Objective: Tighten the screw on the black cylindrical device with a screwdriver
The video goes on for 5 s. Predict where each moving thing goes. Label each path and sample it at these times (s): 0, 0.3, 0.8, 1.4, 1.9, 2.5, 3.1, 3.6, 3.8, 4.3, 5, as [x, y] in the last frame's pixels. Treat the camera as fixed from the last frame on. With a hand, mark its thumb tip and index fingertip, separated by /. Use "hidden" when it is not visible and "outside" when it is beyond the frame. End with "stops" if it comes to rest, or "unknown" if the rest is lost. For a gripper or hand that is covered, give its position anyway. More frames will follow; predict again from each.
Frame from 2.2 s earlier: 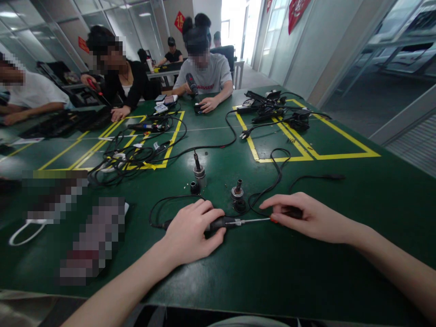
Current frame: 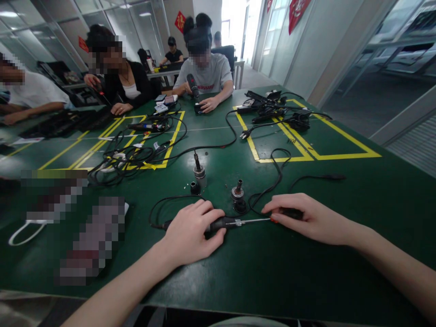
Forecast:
right hand: [267, 215]/[261, 218] [269, 223]/[263, 221] [269, 224]/[262, 222] [270, 221]/[262, 222] [269, 219]/[258, 219] [266, 214]/[260, 219] [267, 216]/[259, 216] [266, 215]/[258, 218] [267, 220]/[258, 215] [267, 219]/[257, 216] [270, 220]/[259, 214]

